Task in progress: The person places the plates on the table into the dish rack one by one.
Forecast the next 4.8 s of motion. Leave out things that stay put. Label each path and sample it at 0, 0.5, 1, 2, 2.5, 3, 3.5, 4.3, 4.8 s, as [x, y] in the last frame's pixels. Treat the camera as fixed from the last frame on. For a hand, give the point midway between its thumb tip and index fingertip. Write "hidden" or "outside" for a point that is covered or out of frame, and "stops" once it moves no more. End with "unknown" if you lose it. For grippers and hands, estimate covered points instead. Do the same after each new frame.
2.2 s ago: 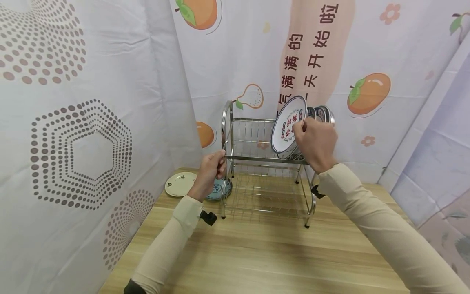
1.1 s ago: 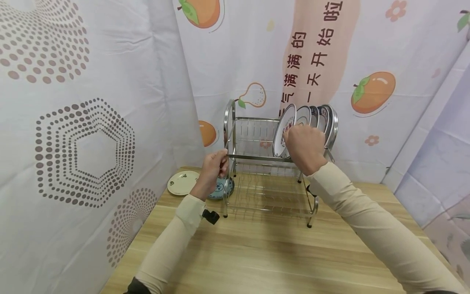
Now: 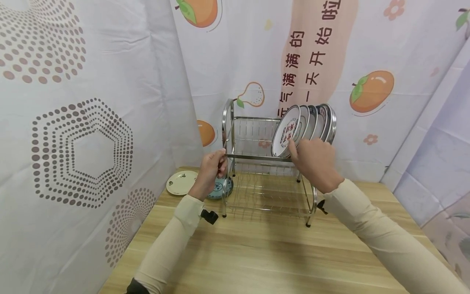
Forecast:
left hand: [220, 158] [220, 158] [220, 158] [214, 160] [195, 166] [182, 174] [173, 182] [170, 193] [172, 197]
right hand: [298, 150] [327, 157] [334, 166] [330, 165] stops

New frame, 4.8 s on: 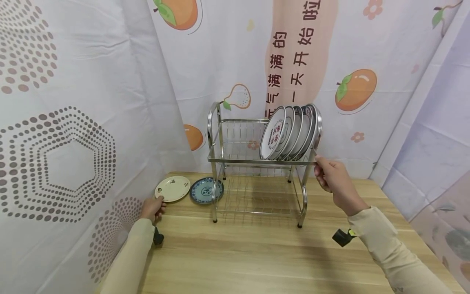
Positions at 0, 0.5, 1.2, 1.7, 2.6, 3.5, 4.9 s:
cream plate with small motifs: [173, 189] [172, 187] [171, 188] [168, 191] [172, 186] [181, 190] [199, 199]
left hand: [160, 205] [161, 206] [158, 205] [155, 204] [155, 200] [160, 204] [175, 208]

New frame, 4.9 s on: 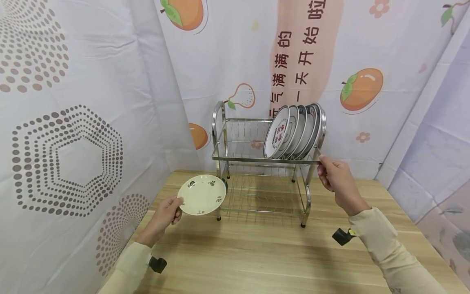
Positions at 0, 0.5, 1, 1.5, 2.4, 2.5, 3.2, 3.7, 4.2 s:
cream plate with small motifs: [202, 194] [209, 199] [220, 203] [228, 207] [242, 217] [242, 217] [247, 216] [255, 213] [257, 211]
left hand: [179, 205] [187, 208] [197, 211] [205, 213] [218, 219] [219, 219] [219, 217] [204, 177] [211, 159]
right hand: [319, 165] [320, 165] [320, 166] [312, 185] [268, 224] [267, 226] [268, 225] [275, 220] [278, 218]

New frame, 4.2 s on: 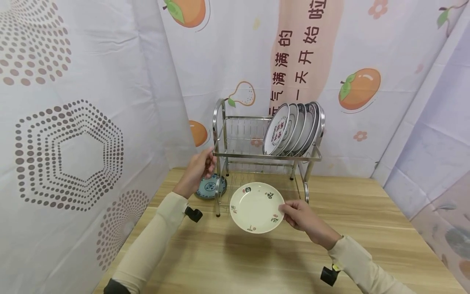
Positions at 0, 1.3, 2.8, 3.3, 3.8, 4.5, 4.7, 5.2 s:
cream plate with small motifs: [257, 207] [260, 181] [269, 131] [268, 127] [264, 128] stops
right hand: [277, 214] [284, 184] [293, 139] [288, 132] [275, 129] [266, 134] stops

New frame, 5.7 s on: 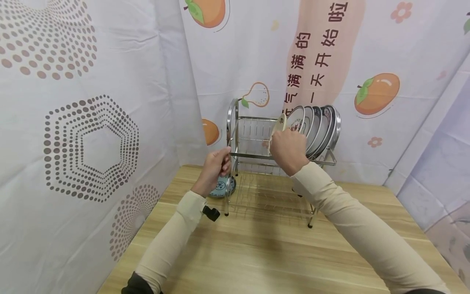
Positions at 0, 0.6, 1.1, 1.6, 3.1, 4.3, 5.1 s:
right hand: [279, 145] [281, 146] [282, 148] [284, 147] [279, 139] [285, 145] [328, 153]

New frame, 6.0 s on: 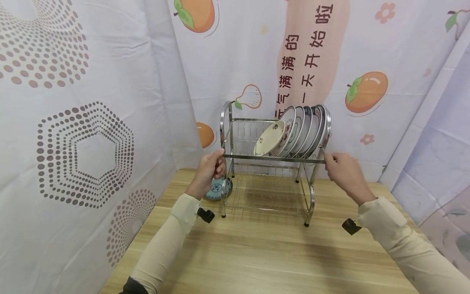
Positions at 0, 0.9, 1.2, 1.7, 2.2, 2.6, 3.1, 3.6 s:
left hand: [218, 158] [203, 174] [200, 182] [199, 193] [198, 199] [200, 198] [200, 199] [195, 194]

